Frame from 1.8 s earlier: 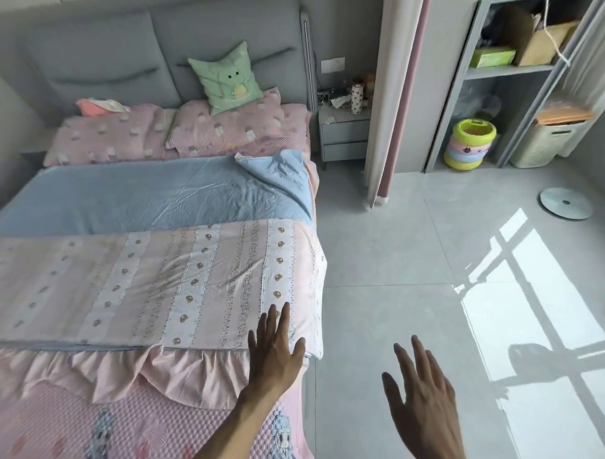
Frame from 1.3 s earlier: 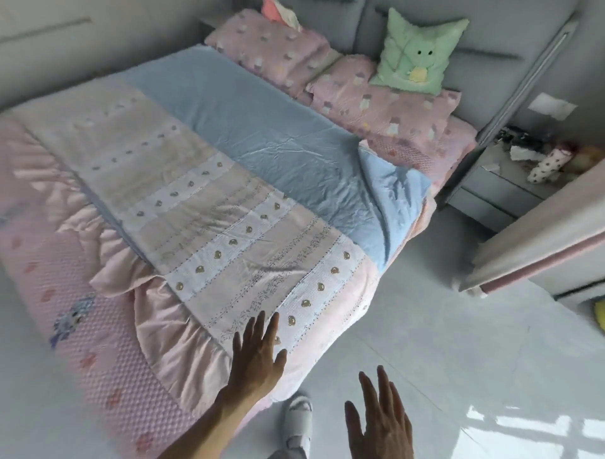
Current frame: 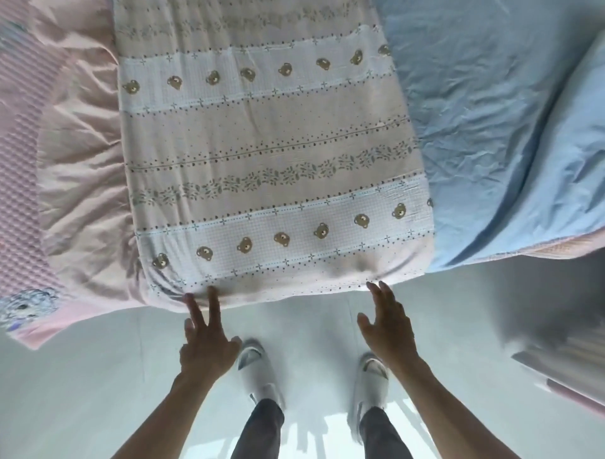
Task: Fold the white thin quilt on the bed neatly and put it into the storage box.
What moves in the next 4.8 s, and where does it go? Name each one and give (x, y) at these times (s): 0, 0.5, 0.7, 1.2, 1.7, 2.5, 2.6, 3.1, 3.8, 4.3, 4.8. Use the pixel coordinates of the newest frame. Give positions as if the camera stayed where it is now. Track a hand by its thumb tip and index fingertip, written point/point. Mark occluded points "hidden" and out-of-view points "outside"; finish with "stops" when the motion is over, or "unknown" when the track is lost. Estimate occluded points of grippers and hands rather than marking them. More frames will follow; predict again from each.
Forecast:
white and pale pink thin quilt with bear pattern: (269, 142) (269, 142) (287, 197) (305, 217) (313, 255) (299, 233) (295, 226) (281, 65) (262, 81) (247, 95) (236, 110)
left hand: (238, 335)/(213, 291) (337, 324)/(334, 287) (331, 324)/(318, 288) (352, 378)/(347, 373) (346, 386)/(367, 381) (294, 390)/(271, 372) (285, 392)/(258, 374) (262, 234)/(240, 207) (223, 202)/(212, 194) (211, 321)/(170, 301) (128, 322)/(134, 321)
right hand: (364, 312)/(375, 279) (401, 288)/(412, 277) (406, 276)/(421, 267) (408, 365)/(401, 360) (434, 395)/(423, 384) (448, 367)/(442, 358) (446, 359)/(438, 346) (450, 199)/(450, 189) (384, 177)/(365, 141) (275, 211)/(248, 181) (239, 198)/(218, 177)

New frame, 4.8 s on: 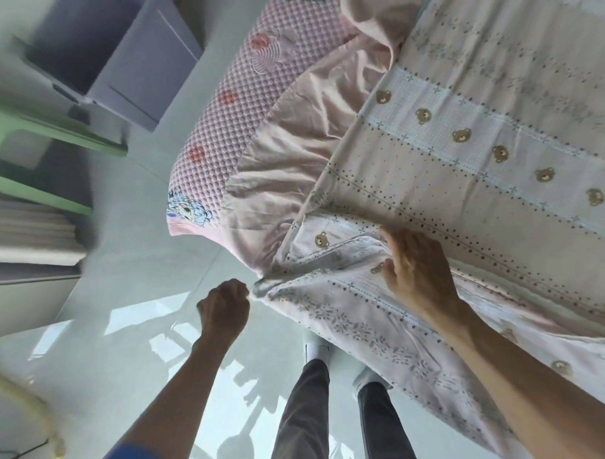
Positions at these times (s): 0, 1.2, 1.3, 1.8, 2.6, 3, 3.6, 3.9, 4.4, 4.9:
white and pale pink thin quilt with bear pattern: (463, 189) (533, 165) (535, 164) (525, 158) (504, 188) (512, 208) outside (524, 429) outside (604, 169)
left hand: (240, 283)/(243, 283) (366, 160)/(362, 150) (365, 151)/(365, 137) (361, 122)/(358, 122) (306, 303)/(332, 258) (294, 262)/(310, 259) (225, 373)/(245, 379) outside outside (346, 186)/(350, 179)
right hand: (393, 261)/(391, 229) outside outside outside (517, 440)/(545, 394) (579, 455)/(565, 420) outside outside outside outside

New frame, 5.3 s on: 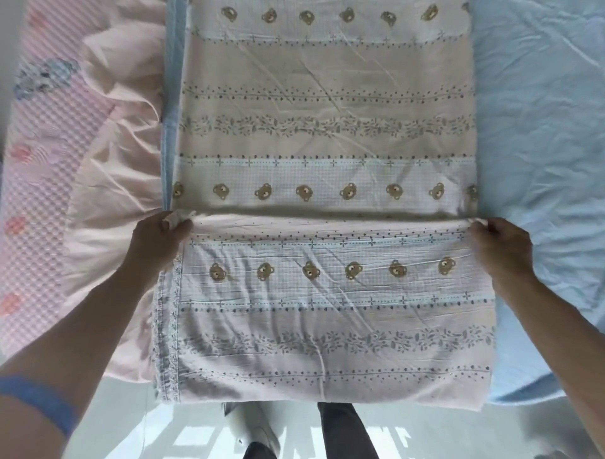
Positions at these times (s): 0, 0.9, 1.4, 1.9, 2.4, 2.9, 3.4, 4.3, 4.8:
white and pale pink thin quilt with bear pattern: (329, 199) (331, 227) (321, 259) (329, 293) (328, 275) (324, 305) (331, 276) outside (345, 165)
left hand: (190, 223)/(186, 218) (208, 384)/(210, 343) (216, 400)/(234, 356) (204, 386)/(218, 356) (246, 400)/(219, 359) (261, 404)/(274, 373) (174, 405)/(183, 399) outside (114, 269)/(124, 264)
right hand: (477, 225)/(474, 236) (356, 352)/(369, 312) (431, 397)/(418, 361) (462, 413)/(457, 378) (438, 393)/(447, 388) (507, 433)/(551, 412) (500, 413)/(498, 397) outside (565, 282)/(572, 275)

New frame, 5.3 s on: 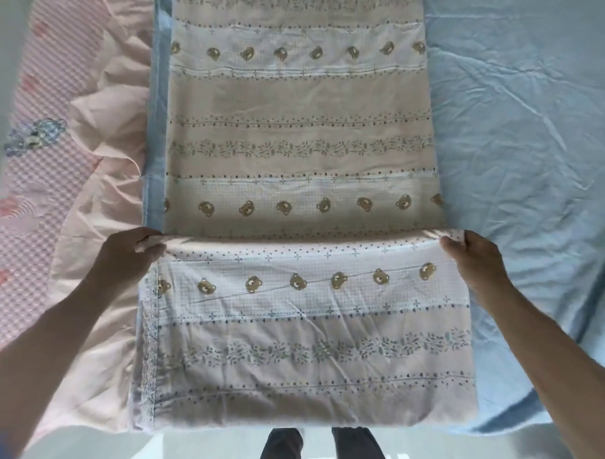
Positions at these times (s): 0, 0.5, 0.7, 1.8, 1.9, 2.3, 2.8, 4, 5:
white and pale pink thin quilt with bear pattern: (304, 222) (308, 223) (309, 229) (301, 277) (304, 296) outside (297, 314) (313, 241) (314, 309)
left hand: (164, 246)/(166, 235) (209, 247)/(197, 224) (290, 294)/(281, 255) (167, 425)/(179, 419) outside outside (87, 417)/(93, 406) (251, 348)/(233, 313) (165, 447)/(175, 389)
right hand: (439, 238)/(445, 252) (423, 233)/(436, 216) (330, 272)/(333, 239) (469, 431)/(447, 398) outside/(463, 437) outside (581, 391)/(566, 374) (358, 318)/(362, 282) (480, 427)/(471, 377)

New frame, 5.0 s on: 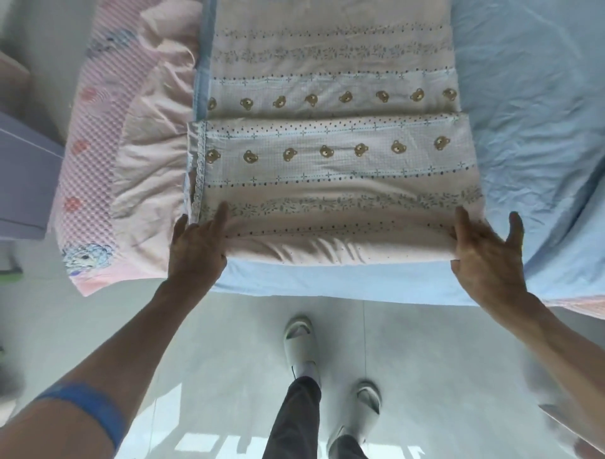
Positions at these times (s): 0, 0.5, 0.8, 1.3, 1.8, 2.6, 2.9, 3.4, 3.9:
white and pale pink thin quilt with bear pattern: (336, 142) (338, 251) (328, 152) (325, 151) (328, 143) (331, 200) (336, 189) (328, 220) (332, 111)
left hand: (206, 260)/(218, 212) outside/(158, 374) (145, 241)/(159, 202) (225, 159)/(229, 130) (264, 247)/(267, 210) (258, 290)/(269, 262) (215, 301)/(222, 272) (149, 340)/(161, 338) (203, 24)/(197, 38)
right hand: (480, 267)/(473, 216) outside/(557, 404) (565, 258)/(535, 208) (421, 154)/(425, 123) (414, 247)/(406, 203) (436, 289)/(416, 256) (460, 281)/(454, 255) (573, 375)/(528, 287) (498, 28)/outside

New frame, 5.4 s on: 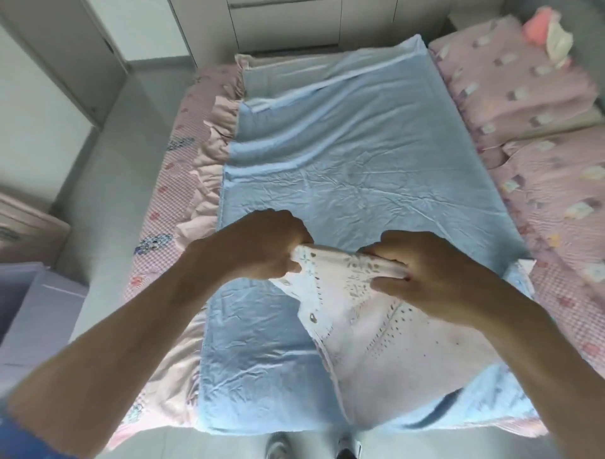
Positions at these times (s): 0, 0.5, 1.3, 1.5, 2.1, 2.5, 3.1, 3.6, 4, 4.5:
white and pale pink thin quilt with bear pattern: (388, 326) (347, 162) (328, 346) (328, 314) (328, 301) (327, 304) (326, 306) (328, 305) (330, 304) (227, 316)
left hand: (301, 261)/(301, 251) (278, 141)/(283, 123) outside/(293, 431) (272, 368)/(290, 326) (314, 287)/(307, 266) (310, 301)/(299, 281) (315, 307)/(310, 286) (310, 294)/(290, 278) (294, 316)/(282, 287) (176, 351)/(160, 317)
right hand: (381, 284)/(368, 268) (448, 129)/(451, 117) (411, 435)/(392, 409) (400, 345)/(379, 307) (344, 279)/(347, 258) (335, 291)/(343, 272) (338, 296)/(343, 277) (347, 286)/(362, 269) (367, 303)/(367, 283) (271, 287)/(267, 264)

